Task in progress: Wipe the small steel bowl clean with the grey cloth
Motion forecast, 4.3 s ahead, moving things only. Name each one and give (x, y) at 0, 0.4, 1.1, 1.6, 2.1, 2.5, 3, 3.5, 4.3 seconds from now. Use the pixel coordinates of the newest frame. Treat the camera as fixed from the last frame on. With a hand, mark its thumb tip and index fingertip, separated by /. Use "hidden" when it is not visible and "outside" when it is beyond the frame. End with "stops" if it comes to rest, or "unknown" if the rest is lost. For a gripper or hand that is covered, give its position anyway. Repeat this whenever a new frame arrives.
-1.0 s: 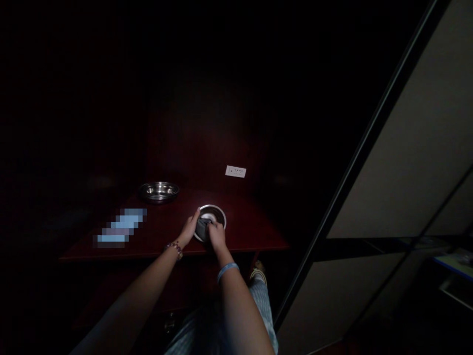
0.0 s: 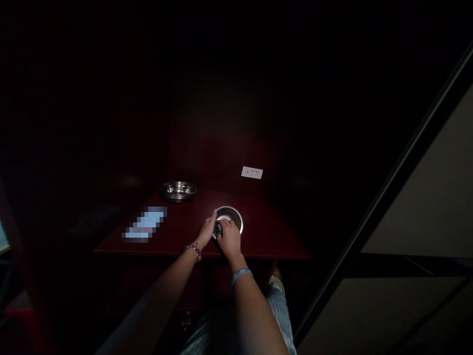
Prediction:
grey cloth: (218, 230) (220, 221) (226, 212) (232, 218) (221, 229) (230, 218) (233, 207) (227, 209) (229, 210)
right hand: (222, 230)/(217, 222) (220, 225)/(219, 213) (233, 222)/(228, 207) (240, 228)/(231, 215) (224, 223)/(221, 224) (235, 218)/(231, 214) (233, 216)/(235, 204) (235, 221)/(226, 206) (233, 222)/(229, 203)

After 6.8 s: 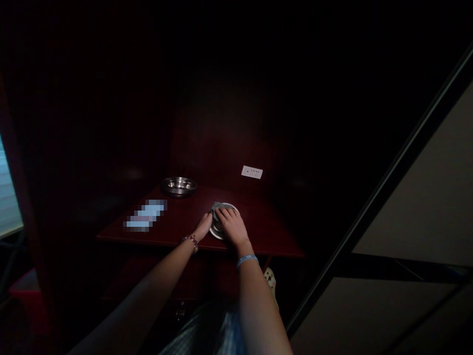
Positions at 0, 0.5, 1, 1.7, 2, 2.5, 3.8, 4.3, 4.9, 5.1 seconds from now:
grey cloth: (219, 213) (226, 225) (222, 225) (222, 224) (218, 224) (222, 220) (220, 218) (220, 224) (217, 225) (218, 221)
right hand: (222, 219)/(215, 209) (226, 226)/(226, 222) (231, 220)/(227, 213) (230, 222)/(225, 211) (220, 223)/(218, 222) (225, 222)/(224, 220) (220, 230)/(222, 214) (215, 226)/(215, 222) stops

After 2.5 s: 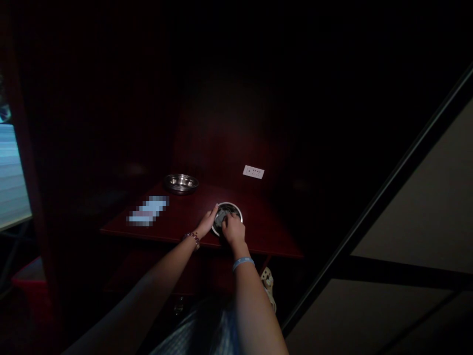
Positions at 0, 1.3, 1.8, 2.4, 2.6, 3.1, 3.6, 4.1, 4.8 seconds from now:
right hand: (226, 220)/(225, 218) (220, 228)/(222, 212) (216, 224)/(216, 220) (215, 224)/(216, 220) (215, 223)/(216, 218) (221, 224)/(223, 211) (224, 222)/(229, 206) (223, 221)/(224, 211) (221, 227)/(223, 211)

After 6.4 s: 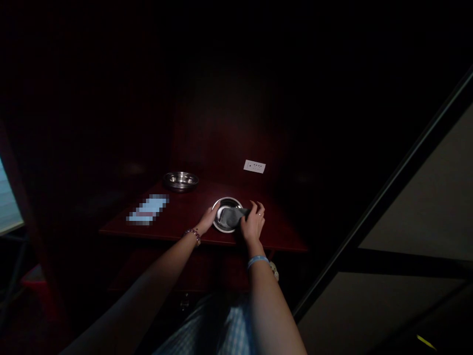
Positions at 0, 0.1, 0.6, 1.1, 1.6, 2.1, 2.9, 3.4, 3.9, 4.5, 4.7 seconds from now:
small steel bowl: (228, 215) (228, 215) (228, 214) (226, 211) (226, 210) (227, 213) (235, 206) (234, 209) (232, 215) (233, 213) (230, 211)
grey cloth: (232, 217) (232, 217) (230, 216) (234, 213) (232, 212) (235, 216) (244, 211) (240, 211) hidden hidden hidden
left hand: (220, 200)/(227, 207) (220, 201)/(226, 207) (221, 201)/(226, 206) (217, 198)/(222, 202) (215, 197)/(221, 201) (217, 199)/(222, 203) (235, 218)/(235, 213) (229, 216)/(232, 216) (225, 215)/(230, 202) (227, 212)/(230, 203) unknown
right hand: (247, 217)/(251, 202) (248, 219)/(251, 204) (241, 214)/(245, 211) (237, 215)/(244, 207) (234, 213)/(239, 213) (234, 217)/(242, 214) (246, 210)/(249, 209) (243, 212)/(249, 211) (246, 217)/(248, 203) (225, 210)/(223, 202) (212, 213)/(209, 210)

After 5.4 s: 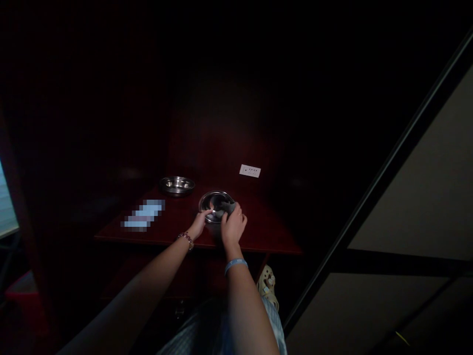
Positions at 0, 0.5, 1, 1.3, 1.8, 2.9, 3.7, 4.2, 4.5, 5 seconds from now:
grey cloth: (226, 209) (226, 213) (225, 217) (224, 216) (229, 219) stops
left hand: (213, 209)/(215, 208) (217, 208)/(219, 208) (219, 209)/(220, 212) (218, 209)/(220, 212) (220, 214)/(220, 219) (220, 209)/(221, 212) stops

